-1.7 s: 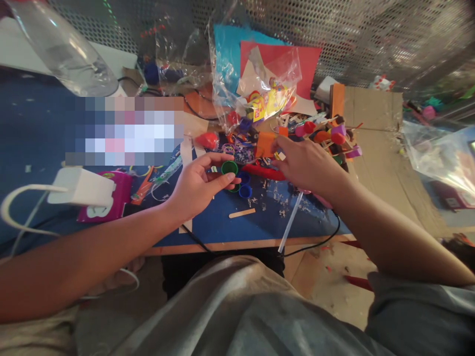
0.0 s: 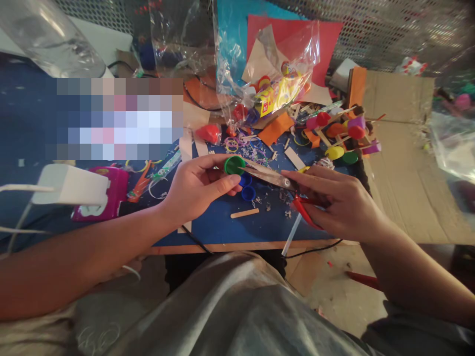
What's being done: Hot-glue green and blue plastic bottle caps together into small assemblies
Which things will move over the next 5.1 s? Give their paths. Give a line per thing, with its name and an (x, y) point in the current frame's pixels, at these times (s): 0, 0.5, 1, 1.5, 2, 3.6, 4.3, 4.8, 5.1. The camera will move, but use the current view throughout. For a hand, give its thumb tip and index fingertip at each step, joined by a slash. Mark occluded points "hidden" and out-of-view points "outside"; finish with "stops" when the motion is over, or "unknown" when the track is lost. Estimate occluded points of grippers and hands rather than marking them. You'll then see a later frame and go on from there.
green bottle cap: (235, 166) (238, 175) (239, 176) (238, 175) (227, 181) (223, 161) (214, 148) (223, 156) (221, 152)
red and yellow scissors: (291, 186) (285, 183) (282, 184) (290, 176) (273, 147) (251, 143) stops
pink hot glue gun: (321, 168) (321, 168) (321, 168) (321, 168) (321, 168) (390, 171) (322, 127) (294, 146) (290, 151)
left hand: (245, 182)/(240, 164) (251, 191)/(241, 176) (249, 191)/(241, 180) (247, 191)/(239, 177) (237, 189)/(239, 182) (232, 154)/(227, 155) (228, 150)/(216, 144) (236, 167)/(219, 149) (229, 162)/(218, 146)
right hand: (296, 199)/(275, 173) (293, 196)/(269, 169) (293, 194)/(270, 170) (298, 188)/(279, 163) (284, 159)/(277, 140) (367, 192)/(393, 143) (299, 173)/(302, 132) (294, 190)/(282, 170) (291, 183)/(279, 174)

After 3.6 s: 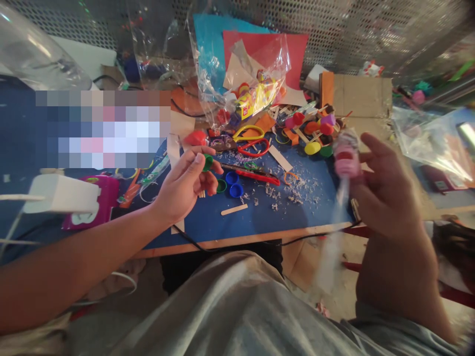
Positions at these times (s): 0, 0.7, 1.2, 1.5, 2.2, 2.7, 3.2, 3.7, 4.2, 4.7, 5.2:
green bottle cap: (207, 161) (198, 150) (207, 157) (205, 154) (197, 152) (203, 154) (210, 158) (212, 161) stops
pink hot glue gun: (347, 158) (284, 125) (266, 143) (263, 148) (264, 139) (270, 141) (262, 154) (261, 157) (259, 157) (262, 155) (261, 151)
left hand: (213, 153)/(211, 156) (208, 150)/(200, 147) (219, 166)/(204, 152) (213, 162)/(202, 148) (203, 156)/(194, 148) (209, 161)/(200, 148) (218, 167)/(207, 153) (221, 172)/(210, 157) (221, 172)/(211, 157) stops
right hand: (337, 180)/(351, 135) (273, 166)/(274, 131) (272, 182)/(261, 166) (267, 176)/(258, 169) (263, 164)/(260, 159) (266, 160)/(257, 161) (257, 169)/(263, 182) (253, 173)/(253, 183) (252, 174)/(258, 185) (253, 172)/(264, 181) (254, 169)/(267, 180)

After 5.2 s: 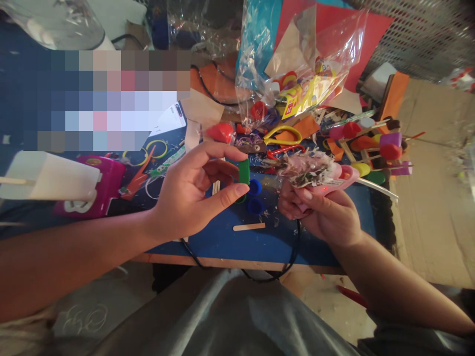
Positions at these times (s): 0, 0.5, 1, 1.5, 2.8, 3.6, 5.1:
pink hot glue gun: (318, 173) (313, 179) (309, 181) (310, 182) stops
right hand: (297, 193)/(304, 205) (294, 200)/(288, 203) (292, 200)/(286, 205) (291, 201)/(284, 203) (290, 203)/(283, 204) (290, 204)/(289, 212) (292, 205)/(293, 213)

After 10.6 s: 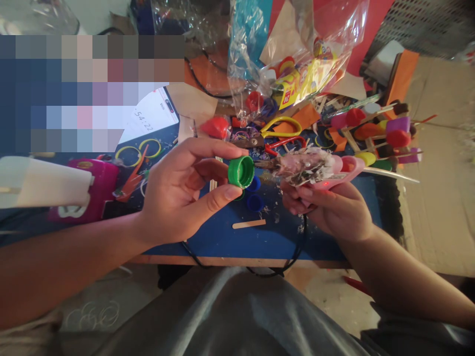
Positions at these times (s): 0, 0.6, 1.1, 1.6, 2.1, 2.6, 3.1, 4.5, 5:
green bottle cap: (241, 172) (242, 174) (244, 175) (245, 177) (245, 177) (246, 179) stops
pink hot glue gun: (318, 170) (318, 169) (318, 169) (319, 169) (320, 169) (321, 170) (321, 170) (317, 175) (317, 181)
left hand: (249, 197)/(242, 161) (252, 200)/(243, 165) (252, 202)/(245, 163) (248, 198)/(252, 162) (247, 200)/(251, 161) (245, 203)/(255, 165) (244, 207)/(257, 165) (247, 207)/(258, 170) (247, 205)/(255, 169)
right hand: (298, 191)/(301, 202) (298, 190)/(302, 201) (296, 190)/(307, 201) (300, 191)/(302, 200) (298, 191)/(305, 200) (301, 192)/(308, 203) (299, 192)/(308, 204) (297, 199)/(299, 206) (298, 205)/(295, 207)

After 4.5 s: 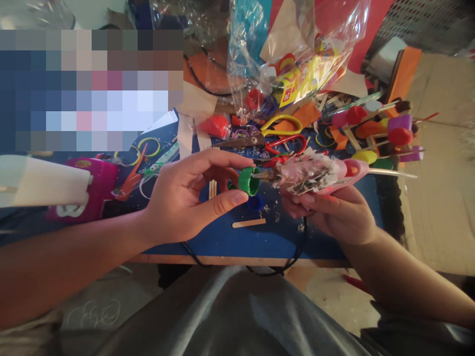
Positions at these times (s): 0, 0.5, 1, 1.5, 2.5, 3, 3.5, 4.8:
green bottle cap: (249, 181) (248, 178) (248, 179) (250, 181) hidden (175, 102) (219, 142) (245, 171)
green bottle cap: (233, 186) (233, 186) (233, 186) (233, 186) (233, 186) (240, 196) (278, 174) (284, 175)
pink hot glue gun: (318, 174) (317, 180) (320, 177) (322, 173) (272, 175) (263, 169) (329, 145) (308, 151)
right hand: (298, 198)/(300, 205) (299, 204)/(296, 206) (302, 200)/(301, 207) (301, 196)/(302, 204) (241, 200)/(254, 184) (234, 196)/(247, 178) (259, 180)/(281, 159) (253, 183)/(270, 165)

